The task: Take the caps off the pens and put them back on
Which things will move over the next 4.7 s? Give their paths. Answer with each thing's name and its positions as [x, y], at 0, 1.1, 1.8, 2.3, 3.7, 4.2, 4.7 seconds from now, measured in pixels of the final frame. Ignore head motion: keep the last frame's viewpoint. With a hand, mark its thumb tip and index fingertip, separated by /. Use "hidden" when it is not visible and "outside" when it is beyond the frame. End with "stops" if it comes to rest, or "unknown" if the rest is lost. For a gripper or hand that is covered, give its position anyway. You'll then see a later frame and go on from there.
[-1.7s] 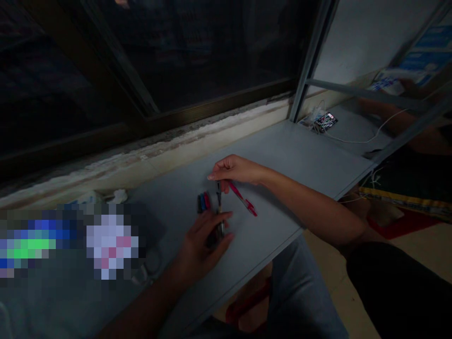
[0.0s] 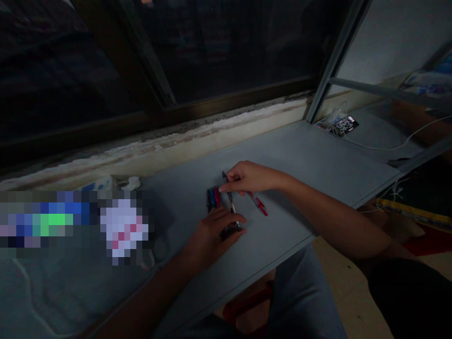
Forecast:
black pen with clear barrel: [232, 202] [239, 197] [249, 198] stops
red pen cap: [217, 194] [217, 194] [222, 196] [226, 179] [224, 179] [227, 163] [229, 159]
left hand: [243, 229]/[245, 224] [234, 220]/[233, 208] [220, 210]/[215, 218] [214, 205]/[217, 207] stops
right hand: [218, 192]/[237, 191] [229, 187]/[243, 190] [209, 187]/[237, 196] [208, 170]/[233, 187] [227, 184]/[226, 175] [226, 162]/[226, 156] [225, 154]/[228, 151]

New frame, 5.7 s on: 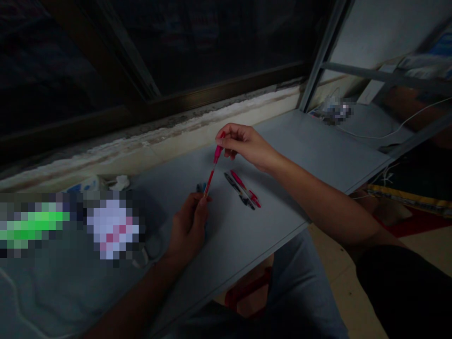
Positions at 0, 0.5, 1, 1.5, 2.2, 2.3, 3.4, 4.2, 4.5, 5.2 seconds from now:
red pen with clear barrel: [206, 194] [205, 194] [206, 195] [204, 198] [204, 196] [205, 196] [222, 201] stops
red pen cap: [219, 150] [212, 175] [215, 175] [214, 175] [212, 176] [213, 176] [220, 184] stops
left hand: [204, 200]/[210, 204] [203, 200]/[210, 204] [205, 200]/[210, 204] [207, 200]/[211, 200] [206, 198]/[212, 200] [207, 200]/[212, 200] [233, 223]/[233, 222] stops
right hand: [213, 142]/[219, 142] [209, 176]/[213, 170] [209, 169]/[222, 171] [209, 174]/[218, 171] [207, 173]/[217, 170] [207, 174]/[221, 170] [210, 179]/[226, 182] stops

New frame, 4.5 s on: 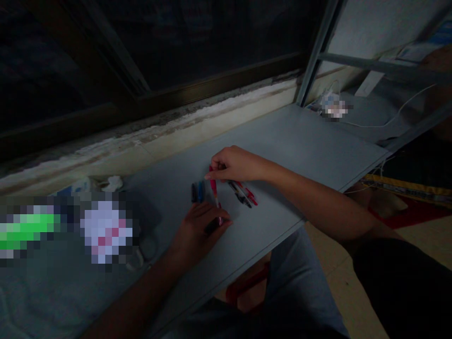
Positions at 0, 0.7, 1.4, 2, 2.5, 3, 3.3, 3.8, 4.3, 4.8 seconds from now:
red pen with clear barrel: [217, 201] [216, 202] [225, 193] [231, 194] stops
blue pen with clear barrel: [201, 196] [201, 196] [201, 196] [204, 201] [206, 207] [202, 197] [200, 200] [197, 194] [196, 191] [198, 187]
red pen cap: [213, 183] [212, 184] [216, 181] hidden hidden hidden hidden [224, 179] stops
blue pen cap: [201, 190] [201, 190] [201, 190] [205, 187] [207, 185] [210, 178] [210, 178] [207, 173] [206, 174] [204, 160]
left hand: [229, 221]/[228, 222] [230, 222]/[228, 223] [210, 204]/[201, 201] [206, 203]/[203, 196] [208, 209]/[206, 202] [206, 202]/[211, 204] [196, 200]/[214, 211] [193, 197]/[205, 203] [193, 195]/[201, 200] [200, 196]/[204, 196]
right hand: [206, 178]/[219, 179] [206, 180]/[218, 181] [210, 172]/[220, 172] [216, 188]/[224, 191] [188, 186]/[223, 192] [195, 173]/[222, 181] [192, 181]/[223, 185] [206, 180]/[208, 172] [203, 171]/[211, 168] [204, 158]/[200, 143]

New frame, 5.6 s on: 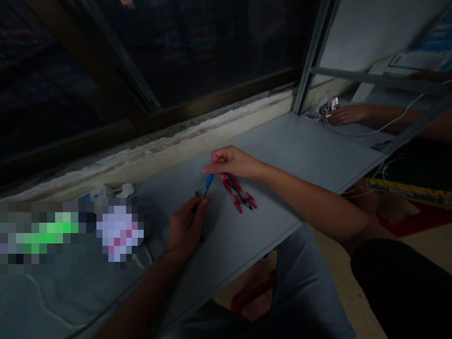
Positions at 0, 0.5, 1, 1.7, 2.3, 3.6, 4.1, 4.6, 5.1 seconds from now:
blue pen with clear barrel: [205, 194] [209, 195] [205, 193] [200, 198] [218, 202] [220, 204] [221, 205] [220, 205] [232, 200]
blue pen cap: [210, 178] [220, 181] [213, 178] [213, 180] [218, 177] [217, 188] [218, 187] [217, 189] [226, 187]
left hand: [206, 202]/[209, 202] [207, 202]/[209, 202] [204, 199]/[207, 200] [205, 198]/[209, 201] [226, 221]/[231, 209] [233, 226]/[233, 217] [232, 224]/[233, 216] [233, 225]/[232, 221] [218, 209]/[207, 196]
right hand: [199, 175]/[217, 171] [204, 168]/[221, 172] [212, 177]/[218, 175] [211, 176]/[225, 181] [204, 172]/[221, 176] [210, 183]/[226, 187] [211, 182]/[226, 186] [210, 183]/[225, 188] [216, 177]/[227, 177]

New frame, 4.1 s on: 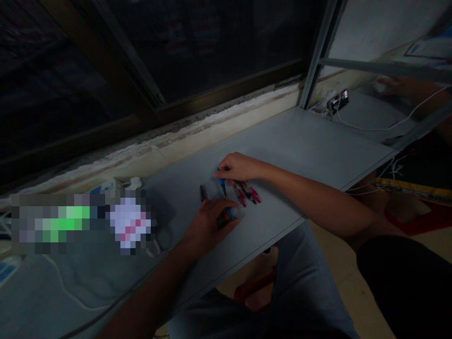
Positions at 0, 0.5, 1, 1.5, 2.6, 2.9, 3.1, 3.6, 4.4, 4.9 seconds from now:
blue pen with clear barrel: [225, 197] [224, 197] [236, 193] [237, 189] stops
black pen with clear barrel: [204, 199] [204, 199] [204, 199] [211, 199] [208, 191] [212, 195] [218, 199] [209, 188] stops
black pen cap: [203, 192] [203, 192] [209, 189] [214, 187] [219, 173] [220, 178] [226, 175] [217, 169] [217, 166] [219, 155]
left hand: [236, 218]/[237, 210] [236, 218]/[236, 215] [221, 203]/[211, 190] [214, 202]/[211, 193] [215, 199]/[213, 196] [213, 200]/[219, 209] [214, 201]/[220, 223] [209, 195]/[211, 204] [211, 194]/[212, 204] [213, 195]/[215, 203]
right hand: [215, 176]/[230, 181] [214, 177]/[229, 182] [220, 172]/[231, 172] [219, 191]/[220, 189] [196, 168]/[226, 174] [201, 178]/[228, 180] [210, 192]/[229, 184] [217, 180]/[215, 169] [217, 168]/[216, 156] [217, 150]/[216, 139]

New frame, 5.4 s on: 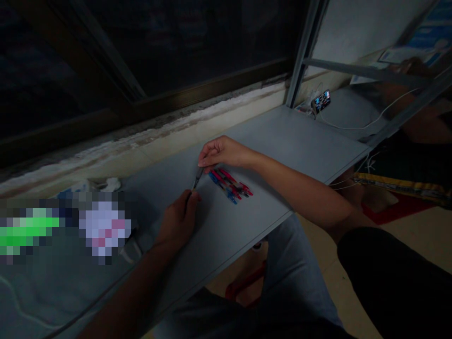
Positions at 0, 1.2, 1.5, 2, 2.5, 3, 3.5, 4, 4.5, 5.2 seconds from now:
red capped pen: [237, 183] [237, 183] [237, 183] [237, 183] [237, 183] [237, 183] [237, 183] [239, 184] [234, 187] [227, 193]
black pen with clear barrel: [232, 184] [232, 184] [232, 184] [232, 184] [232, 184] [232, 184] [232, 184] [234, 185] [230, 188] [223, 194]
red pen with clear barrel: [227, 185] [227, 185] [227, 185] [227, 185] [227, 185] [227, 185] [227, 185] [227, 185] [223, 187] [216, 193]
blue pen with clear barrel: [222, 187] [222, 187] [222, 187] [222, 187] [222, 187] [222, 187] [222, 187] [222, 187] [218, 190] [211, 195]
black pen with clear barrel: [194, 189] [195, 189] [194, 189] [210, 197] [209, 199] [205, 198] [206, 201] [206, 196] [203, 197] [206, 200]
black pen cap: [200, 171] [204, 173] [201, 172] [207, 180] [205, 183] [198, 181] [203, 186] [204, 177] [199, 177] [201, 183]
left hand: [196, 194]/[200, 203] [195, 196]/[199, 194] [196, 194]/[203, 193] [219, 217]/[220, 200] [223, 223]/[220, 217] [223, 221]/[217, 217] [220, 217]/[215, 219] [219, 217]/[218, 218] [218, 217]/[218, 215] [218, 214]/[214, 206]
right hand: [195, 168]/[203, 164] [196, 162]/[219, 167] [193, 163]/[210, 168] [196, 170]/[212, 172] [193, 178]/[211, 178] [202, 154]/[218, 167] [220, 170]/[234, 175] [224, 179]/[234, 179] [219, 183]/[232, 181] [210, 186]/[225, 186]

